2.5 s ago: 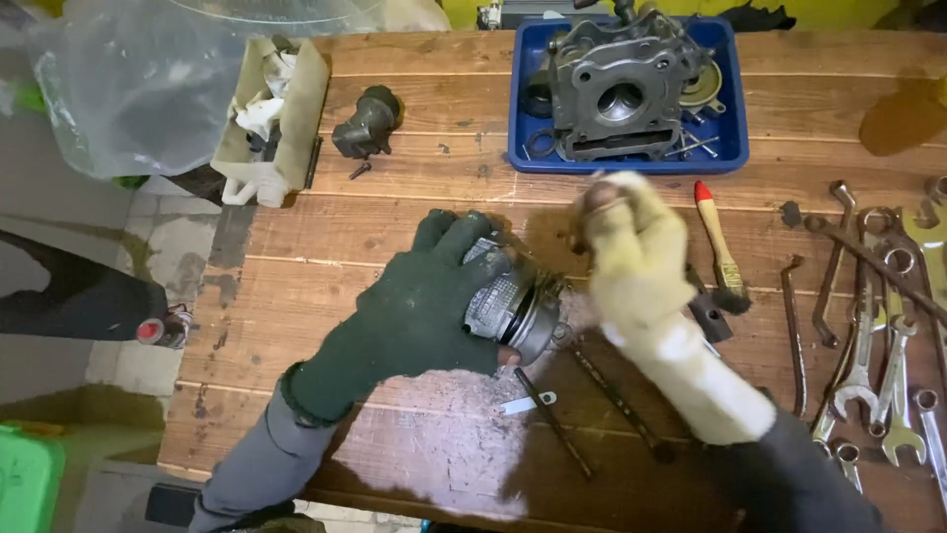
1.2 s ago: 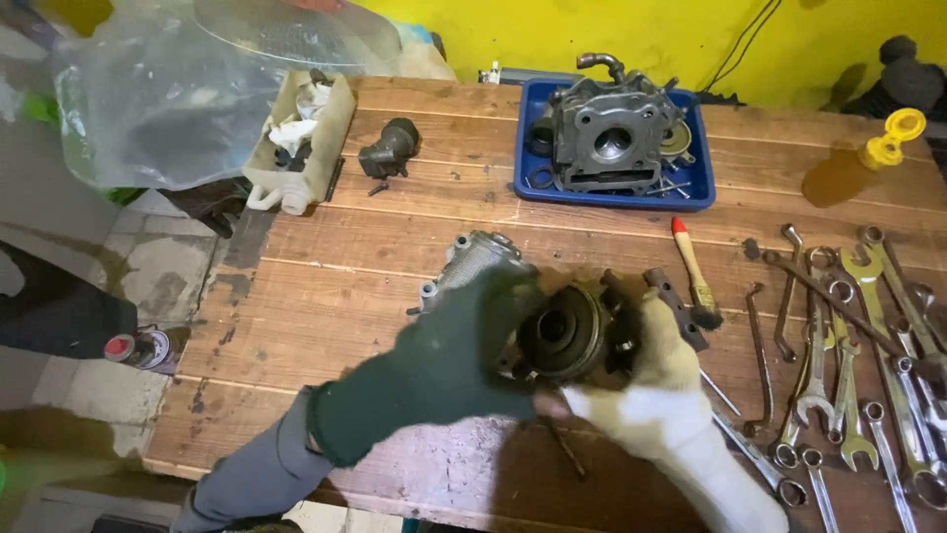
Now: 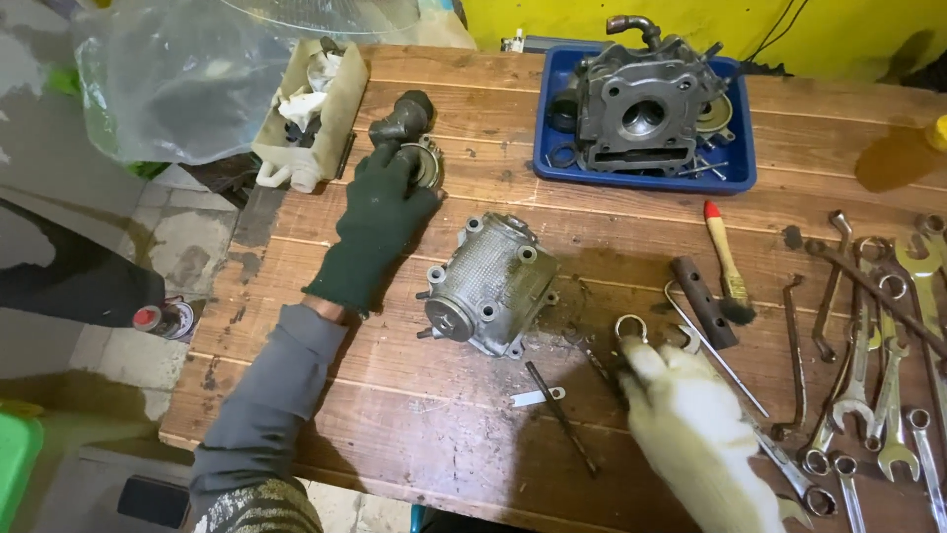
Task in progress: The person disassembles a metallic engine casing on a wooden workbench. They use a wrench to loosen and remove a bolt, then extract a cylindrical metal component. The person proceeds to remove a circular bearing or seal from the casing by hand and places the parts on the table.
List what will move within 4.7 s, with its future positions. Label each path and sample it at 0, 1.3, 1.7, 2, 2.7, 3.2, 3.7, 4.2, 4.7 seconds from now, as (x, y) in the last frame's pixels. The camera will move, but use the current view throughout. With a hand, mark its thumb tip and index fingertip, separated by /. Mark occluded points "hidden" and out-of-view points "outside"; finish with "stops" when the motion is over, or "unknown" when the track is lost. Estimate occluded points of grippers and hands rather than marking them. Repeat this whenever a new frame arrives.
grey metal engine casing (cylinder head): (491, 284) (514, 276) (484, 272) (465, 259) (456, 258) (486, 285) (488, 295) (475, 286) (475, 286)
left hand: (437, 192)/(421, 167) (522, 329)/(517, 245) (467, 300)/(474, 211) (442, 264)/(454, 190) (439, 263)/(452, 187) (477, 326)/(482, 240) (495, 350)/(503, 264) (483, 375)/(457, 289) (483, 443)/(476, 406)
right hand: (625, 379)/(629, 347) (632, 480)/(631, 496) (597, 452)/(592, 426) (593, 444)/(584, 430) (592, 442)/(582, 428) (623, 463)/(635, 430) outside/(851, 515) (693, 494)/(709, 459) (583, 469)/(609, 438)

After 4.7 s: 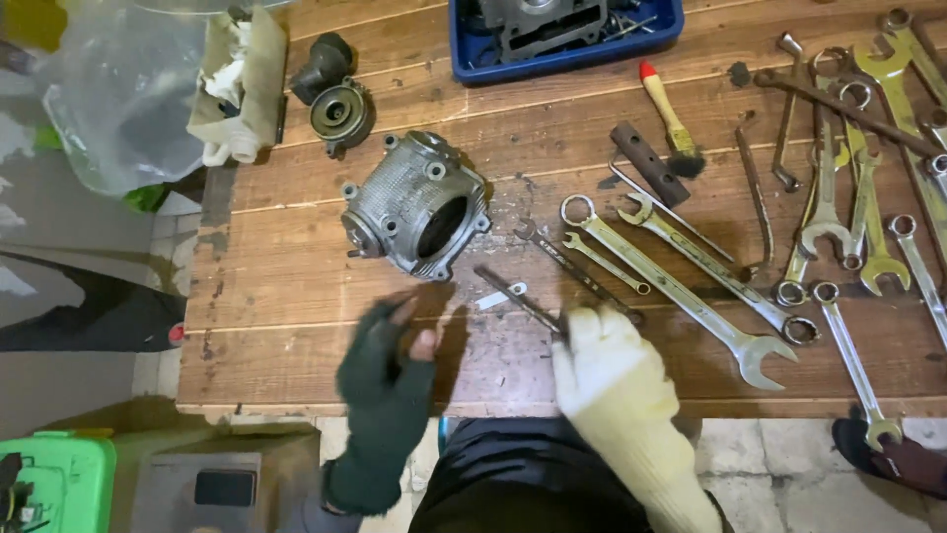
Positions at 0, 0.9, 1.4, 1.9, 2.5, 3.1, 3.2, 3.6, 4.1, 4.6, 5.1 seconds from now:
grey metal engine casing (cylinder head): (417, 204) (417, 204) (417, 204) (417, 204) (417, 204) (417, 204) (417, 204) (433, 194) stops
long steel bolt: (518, 298) (486, 255) (483, 260) (486, 257) (489, 259) (503, 259) (497, 262) (487, 251) stops
left hand: (428, 327)/(424, 301) (466, 245)/(483, 229) (467, 241)/(481, 231) (477, 240)/(489, 237) (479, 240)/(487, 242) (455, 279)/(445, 268) (440, 273)/(415, 251) (437, 228)/(387, 168) (438, 228)/(399, 173) stops
right hand: (555, 349)/(579, 316) (527, 304)/(535, 276) (515, 294)/(523, 282) (523, 294)/(531, 284) (511, 298)/(527, 270) (539, 298)/(540, 276) (540, 297)/(539, 277) (532, 287)/(527, 267) (532, 280)/(527, 262) (526, 283)/(519, 269) (522, 285)/(523, 268)

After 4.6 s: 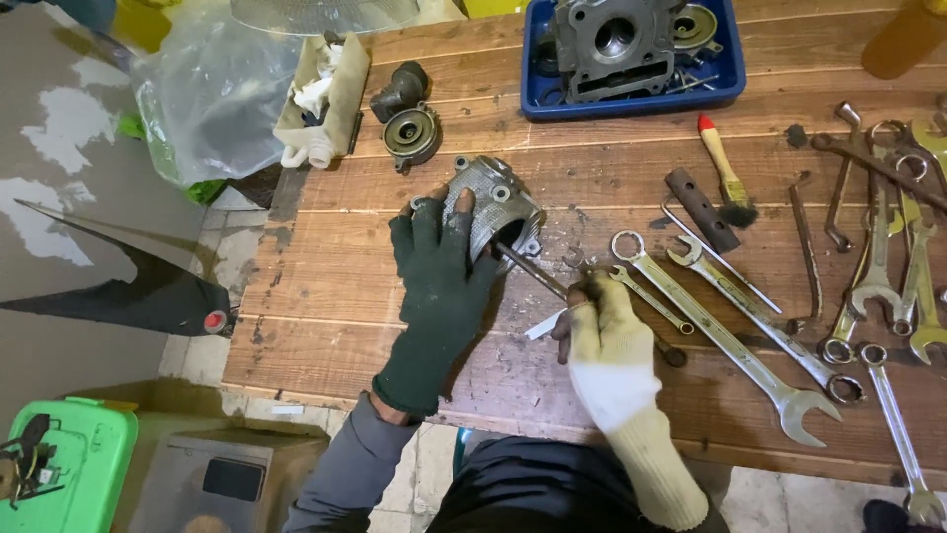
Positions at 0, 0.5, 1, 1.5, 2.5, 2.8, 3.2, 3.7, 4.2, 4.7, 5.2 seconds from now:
right hand: (573, 305)/(566, 291) (567, 306)/(568, 291) (571, 309)/(562, 303) (557, 312)/(564, 295) (557, 313)/(567, 297) (554, 316)/(560, 303) (558, 310)/(563, 305) (556, 313)/(566, 302) (557, 320)/(560, 308) (559, 330)/(575, 312) (552, 326)/(562, 307)

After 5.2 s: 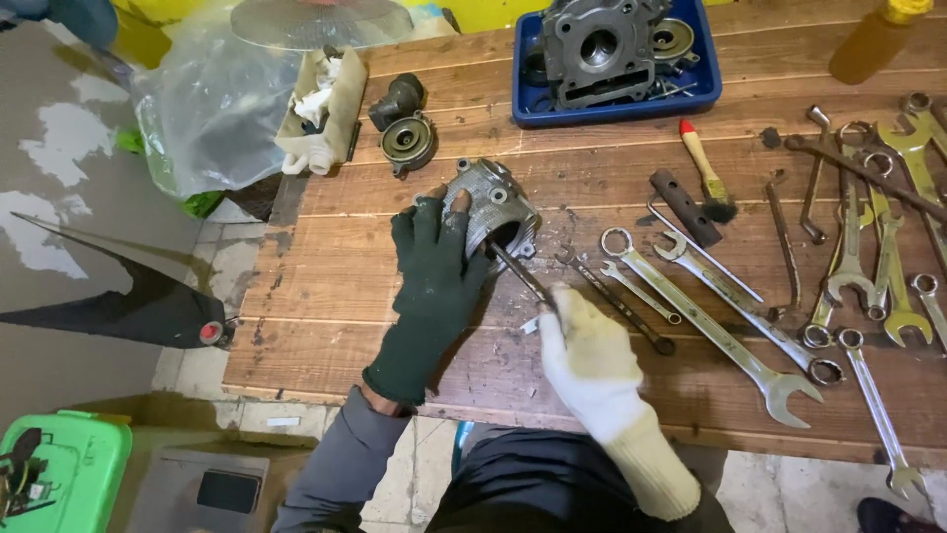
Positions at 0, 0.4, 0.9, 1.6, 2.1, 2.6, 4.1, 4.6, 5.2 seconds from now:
grey metal engine casing (cylinder head): (488, 212) (487, 214) (488, 214) (490, 216) (489, 216) (489, 211) (512, 185) stops
long steel bolt: (524, 277) (521, 280) (526, 277) (525, 280) (522, 283) (517, 283) (515, 261) (512, 260) (510, 252)
dark rusty combination wrench: (616, 301) (616, 301) (616, 301) (616, 301) (616, 301) (616, 301) (598, 284) (611, 290) (560, 275)
left hand: (482, 244)/(463, 193) (482, 245)/(465, 194) (480, 245)/(465, 192) (480, 246)/(466, 194) (480, 246)/(465, 194) (483, 248)/(466, 189) (500, 297)/(502, 272) (492, 294)/(501, 269) (505, 264)/(513, 224)
right hand: (545, 317)/(554, 299) (546, 322)/(550, 309) (540, 321)/(545, 308) (544, 322)/(547, 313) (544, 337)/(567, 317) (535, 328)/(553, 324) (619, 331)/(637, 301) (626, 351)/(653, 329) (656, 259)/(622, 243)

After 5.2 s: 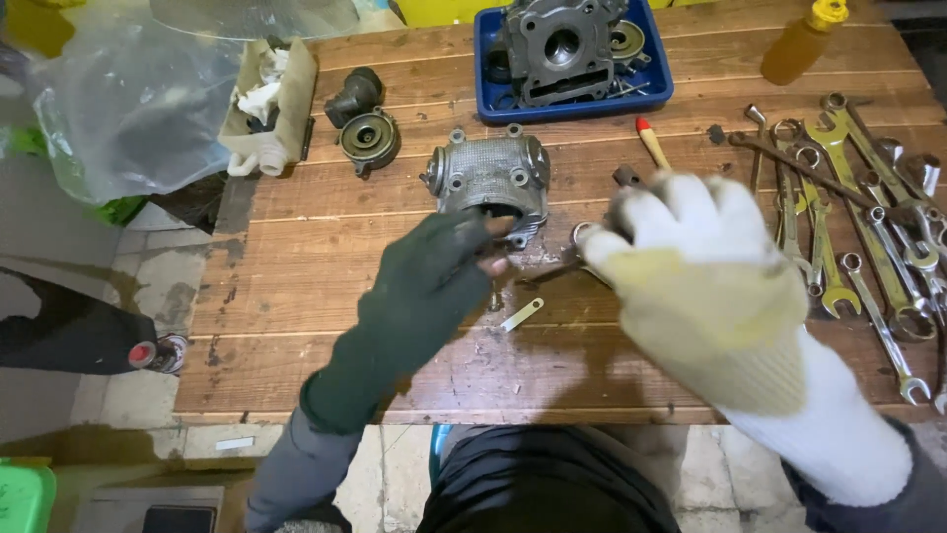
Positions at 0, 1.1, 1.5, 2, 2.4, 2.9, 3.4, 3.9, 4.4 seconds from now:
dark rusty combination wrench: (550, 272) (570, 300) (577, 308) (589, 297) (589, 298) (545, 329) stops
small brass-coloured combination wrench: (604, 278) (604, 278) (604, 278) (612, 288) (667, 298) (501, 235) (500, 253) (499, 271) (491, 273)
left hand: (499, 264)/(506, 223) (498, 280)/(504, 279) (534, 324)/(538, 319) (560, 330)/(576, 324) (559, 334)/(572, 327) (448, 251)/(456, 227) (476, 284)/(485, 269) (516, 289)/(512, 286) (495, 288)/(478, 298)
right hand: (644, 254)/(608, 239) (527, 223)/(498, 212) (636, 318)/(642, 302) (647, 312)/(658, 308) (701, 322)/(703, 331) (575, 259)/(535, 244) (527, 278)/(499, 277) (525, 312)/(522, 252) (807, 284)/(809, 257)

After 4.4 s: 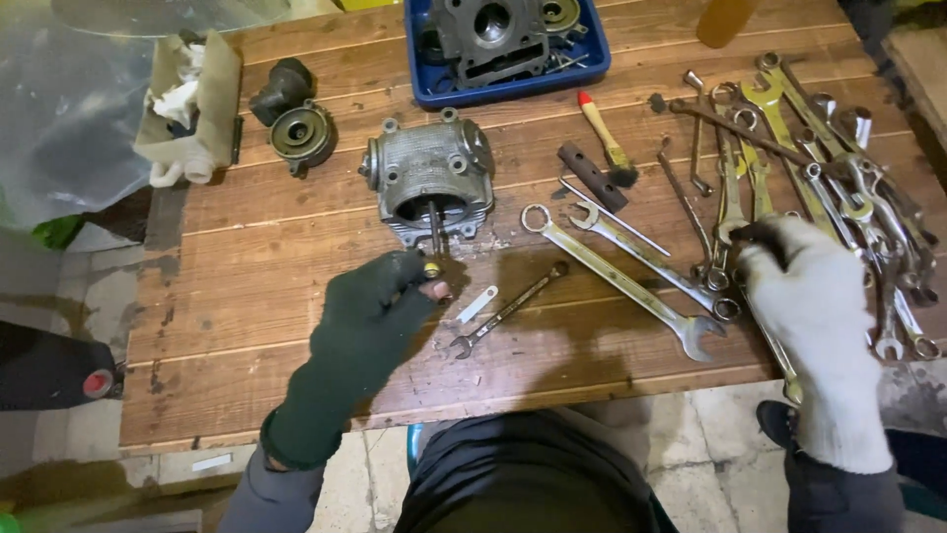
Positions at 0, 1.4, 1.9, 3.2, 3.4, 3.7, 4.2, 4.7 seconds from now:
small brass-coloured combination wrench: (432, 271) (421, 271) (417, 271) (424, 274) (423, 270) (426, 270) (428, 272) (421, 315)
large dull steel combination wrench: (728, 175) (736, 153) (804, 146) (488, 284) (488, 265) (485, 266) (489, 261) (611, 203)
left hand: (436, 286)/(420, 298) (425, 280)/(396, 311) (423, 279)/(397, 311) (415, 278)/(422, 279) (418, 279)/(425, 275) (421, 278)/(427, 279) (423, 282)/(427, 280) (406, 299)/(422, 293)
right hand: (747, 249)/(747, 221) (727, 212)/(754, 228) (814, 179)/(841, 181) (538, 273)/(500, 264) (539, 269)/(500, 261) (534, 266)/(500, 255) (534, 274)/(497, 269) (663, 245)/(658, 210)

